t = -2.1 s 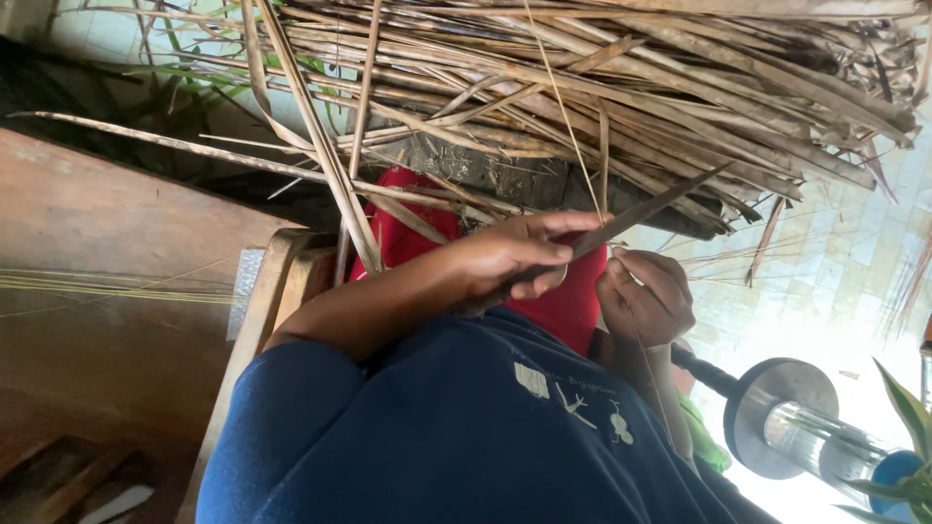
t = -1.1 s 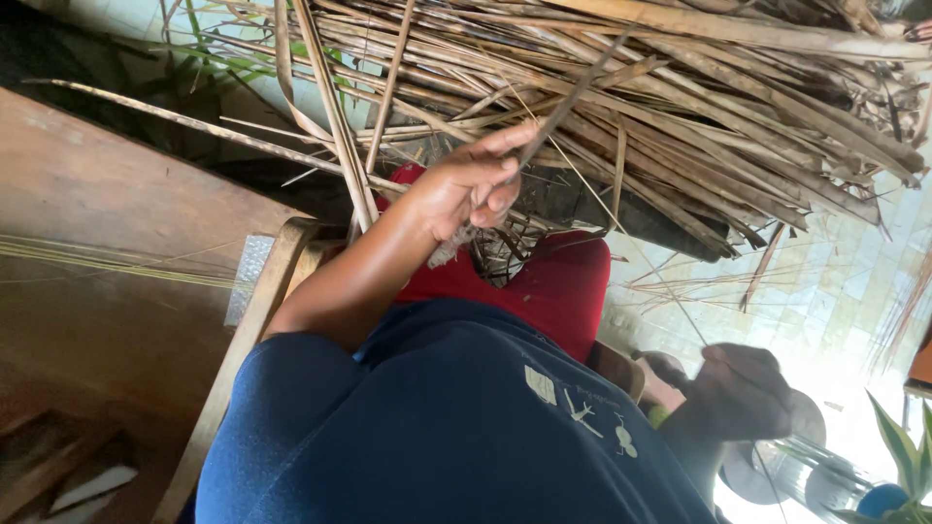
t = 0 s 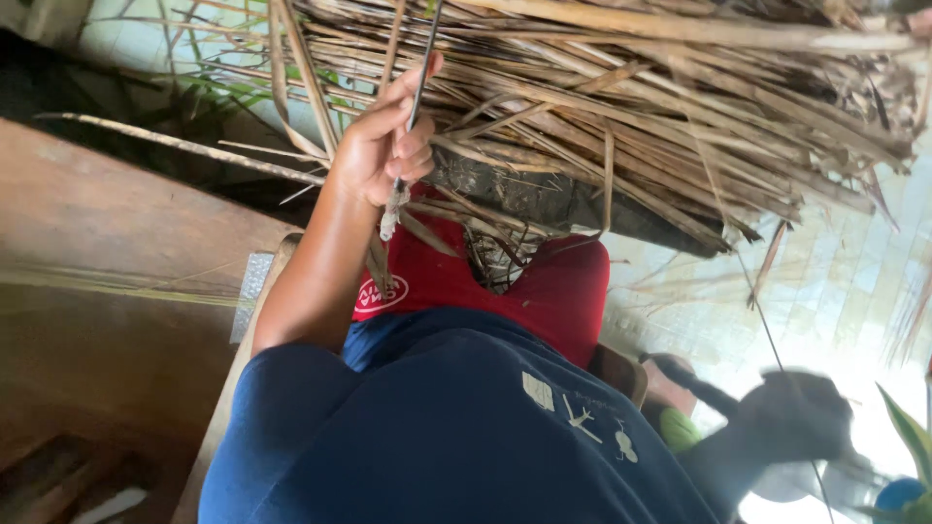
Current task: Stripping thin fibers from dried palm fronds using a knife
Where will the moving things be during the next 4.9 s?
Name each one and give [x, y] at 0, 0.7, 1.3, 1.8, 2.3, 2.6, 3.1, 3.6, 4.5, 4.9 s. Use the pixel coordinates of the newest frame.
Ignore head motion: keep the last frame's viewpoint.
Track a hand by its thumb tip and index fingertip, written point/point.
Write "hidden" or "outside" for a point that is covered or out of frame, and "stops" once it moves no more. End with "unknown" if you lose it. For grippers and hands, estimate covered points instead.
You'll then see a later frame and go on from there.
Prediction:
long-bladed knife: [417, 105] [603, 193] [547, 140] [573, 182] [606, 245] [594, 250] [602, 256] [597, 245] [610, 270] [567, 179]
thin palm leaf rib: [737, 255] [616, 217] [586, 191] [592, 197] [594, 187] [596, 187] [607, 185] [605, 182] [604, 196] [582, 189]
left hand: [416, 113]/[439, 65] [572, 212]/[608, 173] [520, 165]/[547, 121] [546, 196]/[579, 155] [577, 254]/[615, 224] [573, 252]/[607, 220] [582, 261]/[620, 226] [572, 251]/[607, 217] [585, 277]/[621, 246] [546, 199]/[577, 164]
right hand: [700, 329]/[731, 330] [630, 304]/[647, 281] [629, 292]/[596, 281] [608, 261]/[583, 262] [612, 259]/[593, 253] [612, 262]/[608, 249] [616, 264]/[605, 249] [617, 271]/[599, 264] [622, 274]/[607, 271] [611, 286]/[599, 278]

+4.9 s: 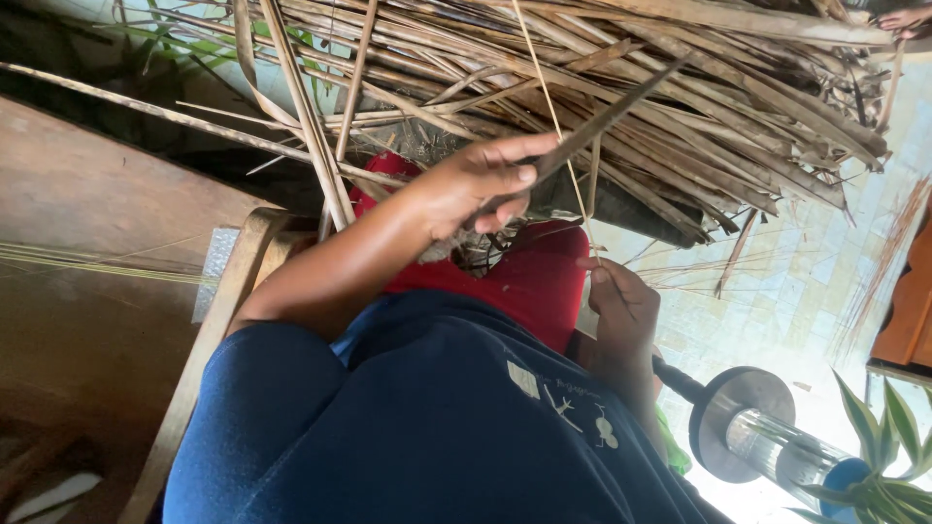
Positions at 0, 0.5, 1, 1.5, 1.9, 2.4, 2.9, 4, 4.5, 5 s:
long-bladed knife: [556, 159] [576, 228] [555, 128] [577, 233] [577, 234] [575, 225] [578, 221] [571, 215] [572, 205] [573, 219]
thin palm leaf rib: [571, 170] [584, 164] [572, 165] [581, 169] [580, 160] [580, 152] [581, 148] [572, 155] stops
left hand: [533, 179]/[567, 143] [552, 240]/[589, 205] [525, 155]/[555, 108] [553, 237]/[592, 203] [555, 241]/[592, 208] [553, 238]/[587, 201] [559, 229]/[594, 192] [551, 228]/[582, 197] [550, 212]/[580, 180] [550, 230]/[584, 197]
right hand: [595, 272]/[583, 263] [601, 276]/[582, 273] [601, 288]/[588, 280] [596, 258]/[574, 263] [597, 258]/[577, 257] [597, 243]/[582, 237] [600, 243]/[600, 227] [590, 258]/[577, 257] [593, 264]/[582, 261] [594, 266]/[589, 261]

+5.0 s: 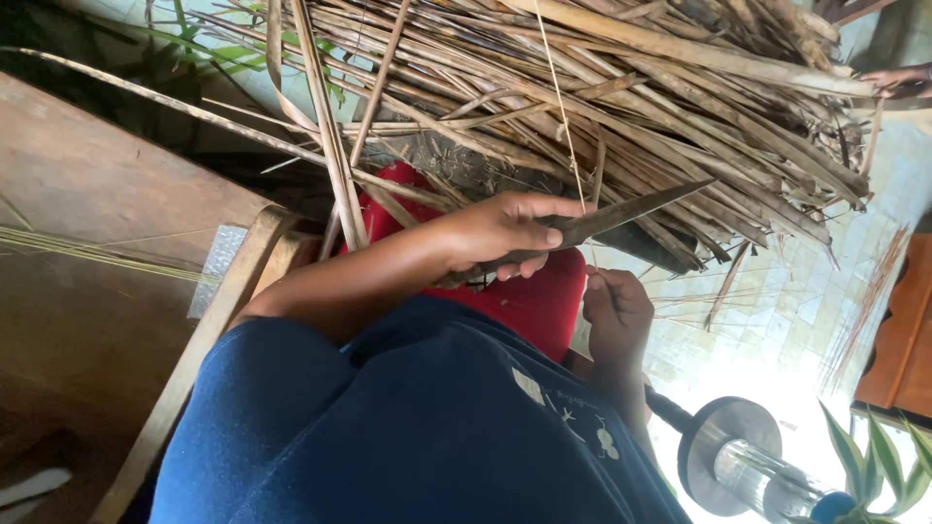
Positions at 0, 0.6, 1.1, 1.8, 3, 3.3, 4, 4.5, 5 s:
long-bladed knife: [578, 230] [544, 143] [438, 91] [564, 173] [585, 215] [569, 159] [608, 236] [602, 204] [598, 203]
thin palm leaf rib: [575, 170] [569, 183] [570, 176] [572, 166] [561, 156] [550, 136] [603, 133] [599, 128] [595, 133]
left hand: [556, 239]/[589, 210] [512, 164]/[543, 128] [444, 88]/[454, 26] [537, 187]/[571, 150] [563, 222]/[594, 190] [542, 181]/[567, 143] [586, 242]/[620, 198] [583, 215]/[616, 173] [576, 211]/[608, 167]
right hand: [594, 278]/[589, 274] [622, 304]/[616, 302] [724, 330]/[734, 312] [633, 283]/[632, 275] [606, 267]/[607, 252] [623, 269]/[623, 260] [635, 268]/[639, 259] [624, 280]/[630, 271] [626, 286]/[633, 278]

